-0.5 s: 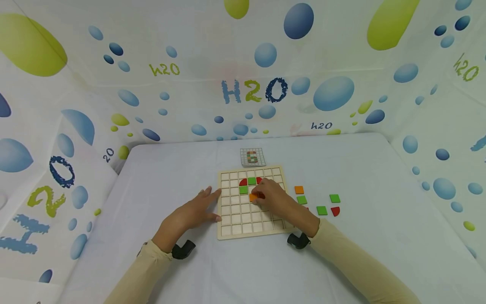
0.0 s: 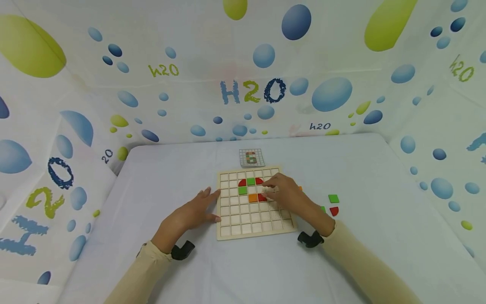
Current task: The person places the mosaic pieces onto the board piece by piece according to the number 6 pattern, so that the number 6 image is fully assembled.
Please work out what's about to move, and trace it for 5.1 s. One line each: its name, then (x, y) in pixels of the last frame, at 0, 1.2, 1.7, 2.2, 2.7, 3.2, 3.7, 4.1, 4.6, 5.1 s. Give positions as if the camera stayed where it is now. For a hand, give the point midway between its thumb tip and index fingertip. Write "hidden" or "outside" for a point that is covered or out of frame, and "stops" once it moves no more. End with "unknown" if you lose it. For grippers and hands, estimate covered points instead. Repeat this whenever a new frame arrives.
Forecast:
orange square tile: (301, 188) (301, 188) (298, 190) (298, 189) (295, 187) (276, 186) (254, 194) (248, 196) (244, 198) (243, 199)
right hand: (257, 191) (294, 188) (294, 189) (293, 188) (291, 187) (272, 186) (249, 193) (242, 197) (239, 199) (237, 199)

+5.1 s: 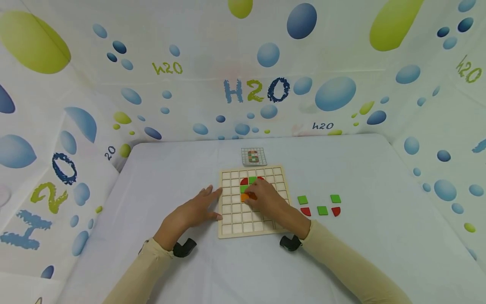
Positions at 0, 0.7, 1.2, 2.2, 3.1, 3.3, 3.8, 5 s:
green square tile: (336, 198) (336, 198) (336, 198) (336, 198) (335, 197) (335, 197) (335, 197) (312, 191)
right hand: (239, 198) (242, 197) (276, 185) (329, 196) (331, 199) (331, 199) (330, 198) (307, 192)

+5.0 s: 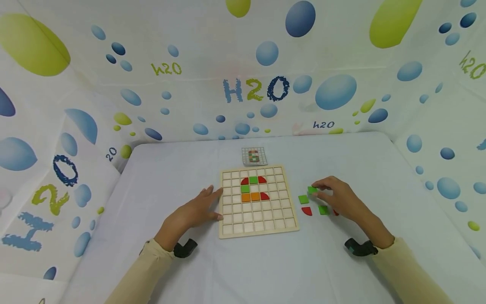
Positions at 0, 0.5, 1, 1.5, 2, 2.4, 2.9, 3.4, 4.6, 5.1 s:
green square tile: (313, 190) (289, 195) (273, 202) (268, 204) stops
right hand: (308, 191) (282, 196) (266, 202) (261, 205) (259, 206) (259, 206) (259, 206) (271, 197) (332, 204) (332, 210)

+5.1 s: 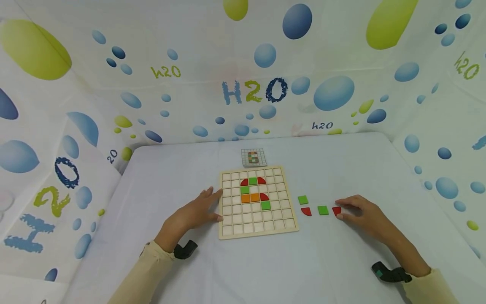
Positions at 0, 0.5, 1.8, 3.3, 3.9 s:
red quarter-circle tile: (336, 210) (336, 210) (327, 200) (271, 214) (269, 215)
right hand: (331, 210) (330, 212) (320, 202) (263, 216) (262, 217)

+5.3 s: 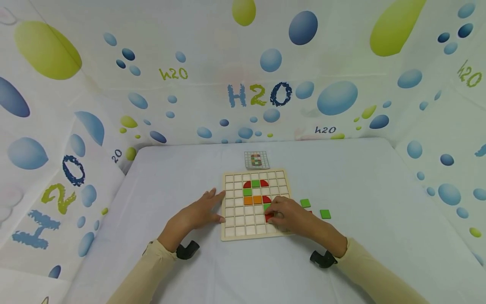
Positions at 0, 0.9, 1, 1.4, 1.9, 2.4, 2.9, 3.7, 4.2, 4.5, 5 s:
green square tile: (325, 214) (325, 214) (325, 214) (325, 214) (325, 214) (325, 213) (325, 214) (313, 208) (288, 205) (275, 209) (263, 216)
right hand: (260, 219) (272, 211) (278, 208) (300, 204) (316, 211) (319, 214) (319, 215) (306, 210) (281, 206) (267, 210) (255, 216)

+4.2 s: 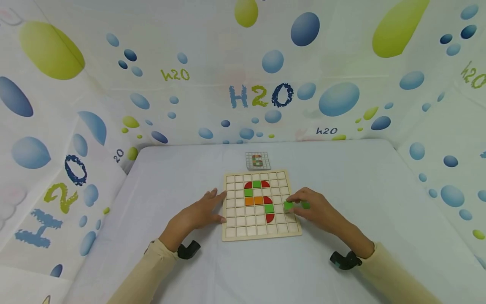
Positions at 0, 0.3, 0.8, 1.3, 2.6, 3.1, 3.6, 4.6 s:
green square tile: (289, 206) (276, 210) (264, 217) (261, 219) stops
right hand: (282, 207) (268, 211) (256, 217) (253, 222) (258, 214) (283, 206) (302, 211) (302, 217)

